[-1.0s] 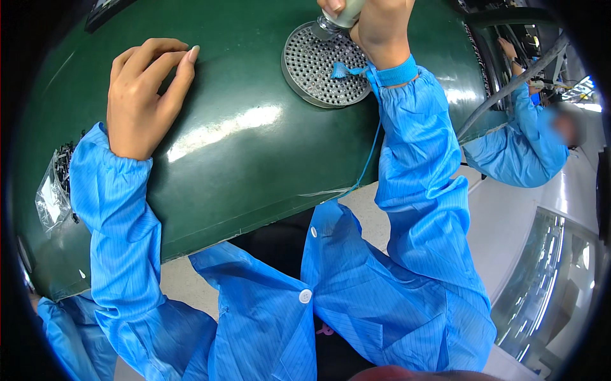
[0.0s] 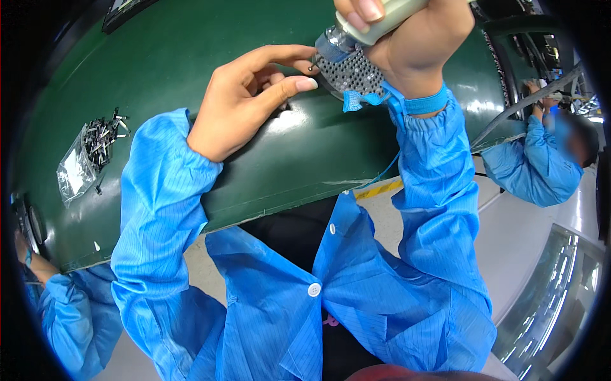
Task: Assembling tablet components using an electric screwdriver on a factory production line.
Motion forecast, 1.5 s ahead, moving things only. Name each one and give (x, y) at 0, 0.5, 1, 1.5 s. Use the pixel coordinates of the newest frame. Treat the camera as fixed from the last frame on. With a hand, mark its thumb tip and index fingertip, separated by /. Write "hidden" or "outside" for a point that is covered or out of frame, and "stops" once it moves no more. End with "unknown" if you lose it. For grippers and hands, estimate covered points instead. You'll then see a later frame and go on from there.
electric screwdriver: (368, 21) (357, 38) (351, 40) (363, 44)
left hand: (300, 85)/(304, 49) (295, 83)/(304, 74) stops

